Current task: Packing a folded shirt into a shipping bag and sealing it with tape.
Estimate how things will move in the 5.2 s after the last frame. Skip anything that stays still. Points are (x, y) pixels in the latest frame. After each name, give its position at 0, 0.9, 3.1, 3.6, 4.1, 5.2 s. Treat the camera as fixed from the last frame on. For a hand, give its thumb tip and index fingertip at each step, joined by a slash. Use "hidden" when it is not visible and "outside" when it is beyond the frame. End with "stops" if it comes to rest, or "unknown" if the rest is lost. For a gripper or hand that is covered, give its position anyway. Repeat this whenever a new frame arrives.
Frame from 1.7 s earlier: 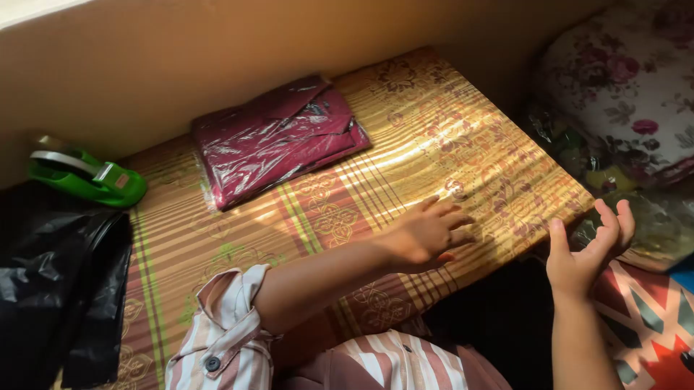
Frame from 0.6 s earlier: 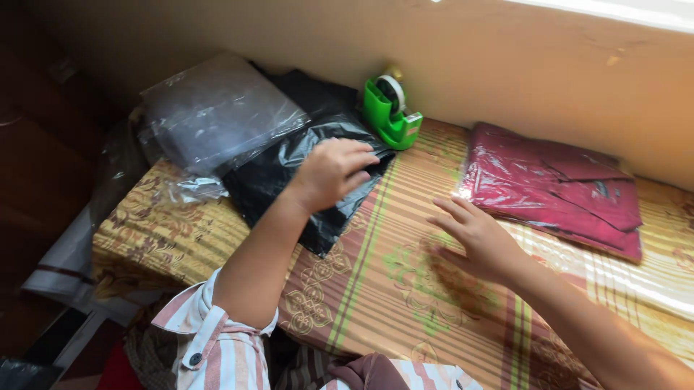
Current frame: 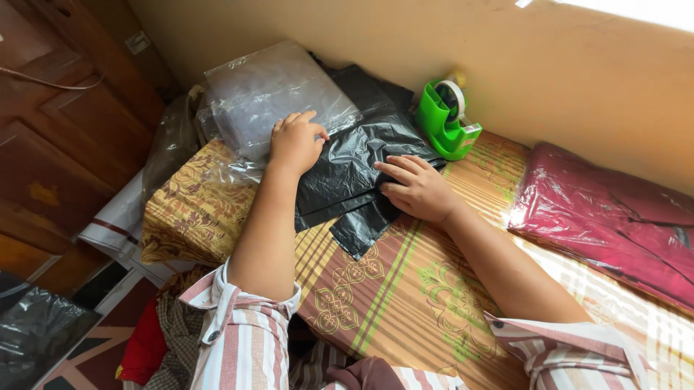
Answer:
black plastic bag with handles: (363, 160) (415, 138) hidden (547, 183) stops
matte black shipping bag: (363, 92) (363, 92) (374, 159) (302, 95) (409, 169) (451, 68)
left hand: (322, 141)/(324, 140) (352, 161)/(338, 121) (433, 197)/(450, 179) (240, 32)/(270, 26) (419, 157)/(453, 136) (283, 118)/(246, 92)
right hand: (389, 195)/(385, 189) (440, 142)/(468, 117) unknown

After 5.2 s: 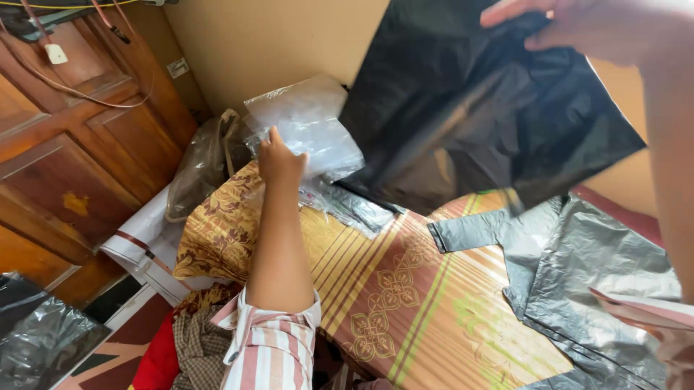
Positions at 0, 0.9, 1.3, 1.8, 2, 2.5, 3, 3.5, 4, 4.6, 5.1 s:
maroon shirt in clear plastic: (623, 214) (623, 214) (623, 214) (623, 214) (623, 214) (623, 214) (623, 214) (623, 214) (623, 214) outside outside
black plastic bag with handles: (596, 276) (596, 276) (596, 276) (596, 276) (596, 276) (596, 276) outside outside outside outside outside
matte black shipping bag: (483, 114) (328, 101) (334, 129) (340, 131) (348, 133) (419, 160) stops
stack of clear plastic bags: (306, 128) (278, 115) (267, 109) (267, 109) (267, 109) (267, 109) (267, 109) hidden hidden hidden hidden
left hand: (306, 154)/(271, 128) (265, 120)/(265, 122) (346, 155)/(337, 138) (361, 161)/(353, 148) (376, 161)/(372, 152) (464, 234)/(467, 225) (535, 293)/(554, 248) (450, 260)/(489, 248) (476, 298)/(506, 266) (482, 301)/(521, 264) (480, 300)/(520, 265)
right hand: (534, 52)/(497, 34) (382, 144)/(399, 111) (380, 157)/(388, 131) (423, 187)/(429, 166) (483, 241)/(487, 219) outside/(663, 358) outside/(693, 385) outside outside outside outside

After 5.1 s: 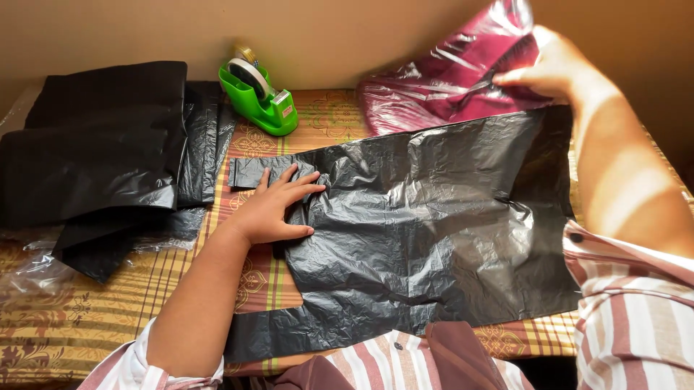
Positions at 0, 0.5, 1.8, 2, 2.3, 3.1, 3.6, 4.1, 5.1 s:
maroon shirt in clear plastic: (455, 81) (503, 91) (477, 239) (441, 240) (417, 234) (435, 235) stops
black plastic bag with handles: (418, 227) (417, 240) (409, 254) stops
left hand: (309, 237)/(323, 188) (308, 230)/(320, 184) (378, 315)/(408, 269) (377, 315)/(408, 271) (372, 309)/(398, 266) (427, 247)/(412, 167) (430, 249)/(412, 169) (430, 251)/(413, 171) (407, 200)/(390, 131)
right hand: (500, 78)/(498, 42) (617, 51)/(635, 16) (569, 226)/(517, 170) (477, 262)/(446, 205) (405, 262)/(394, 211) (419, 261)/(437, 171) (419, 257)/(436, 173) (416, 256)/(434, 174) (456, 235)/(466, 152)

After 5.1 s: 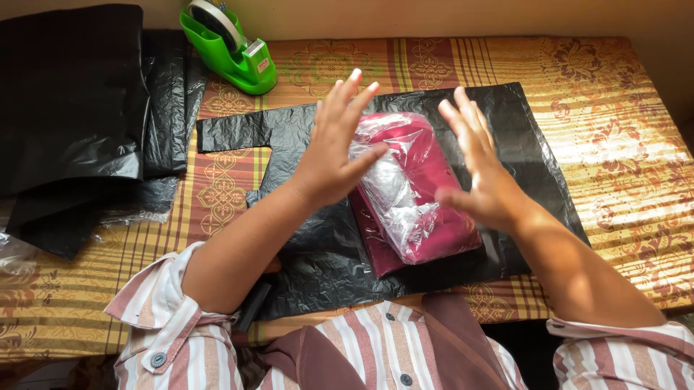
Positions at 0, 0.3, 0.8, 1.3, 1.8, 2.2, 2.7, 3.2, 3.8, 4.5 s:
maroon shirt in clear plastic: (412, 193) (400, 185) (464, 142) (479, 139) (441, 102) (435, 141) (388, 212) stops
left hand: (389, 160)/(372, 89) (355, 128)/(348, 99) (371, 165)/(351, 140) (380, 185)/(381, 168) (337, 111)/(348, 99) (310, 116)/(328, 101) (301, 163)/(334, 135) (351, 266)/(371, 217) (352, 261)/(374, 209) (331, 188)/(335, 149)
right hand: (435, 191)/(446, 110) (421, 247)/(396, 194) (573, 91)/(543, 68) (597, 101)/(560, 69) (513, 143)/(525, 120) (525, 160)/(522, 150) (455, 272)/(422, 256) (433, 272)/(405, 229) (432, 225)/(402, 195) (476, 272)/(426, 224)

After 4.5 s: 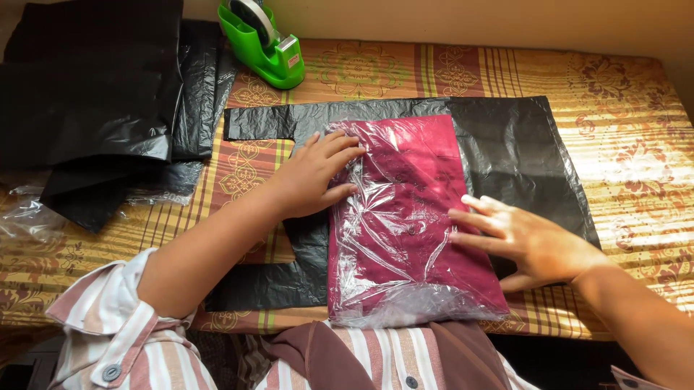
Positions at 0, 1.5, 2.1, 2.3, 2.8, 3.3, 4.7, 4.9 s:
maroon shirt in clear plastic: (407, 220) (409, 155) (407, 158) (410, 162) (413, 163) stops
left hand: (353, 191)/(361, 151) (348, 130)/(346, 109) (344, 130)/(339, 72) (380, 143)/(377, 85) (406, 193)/(393, 113) (408, 194)/(395, 115) (403, 199)/(399, 122) (403, 198)/(399, 121)
right hand: (496, 289)/(448, 236) (474, 134)/(486, 111) (441, 117)/(441, 100) (435, 128)/(432, 89) (418, 150)/(414, 109) (421, 145)/(417, 97) (481, 93)/(475, 86) (481, 95)/(480, 81)

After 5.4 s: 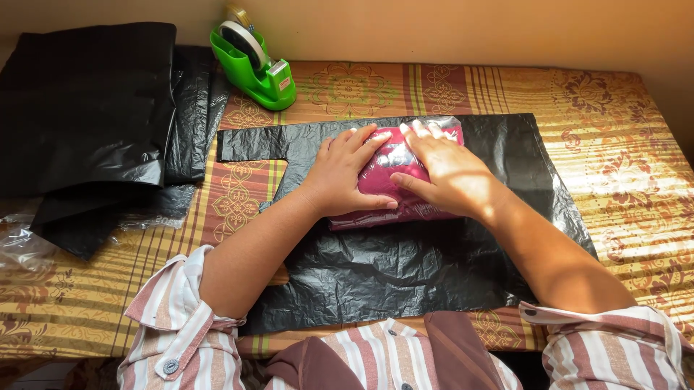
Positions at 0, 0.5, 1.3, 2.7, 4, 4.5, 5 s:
right hand: (397, 181)/(409, 131) (396, 184)/(410, 142) (394, 188)/(402, 143) (418, 115)/(417, 111) (424, 116)/(414, 104) (403, 209)/(399, 139) (405, 213)/(407, 140)

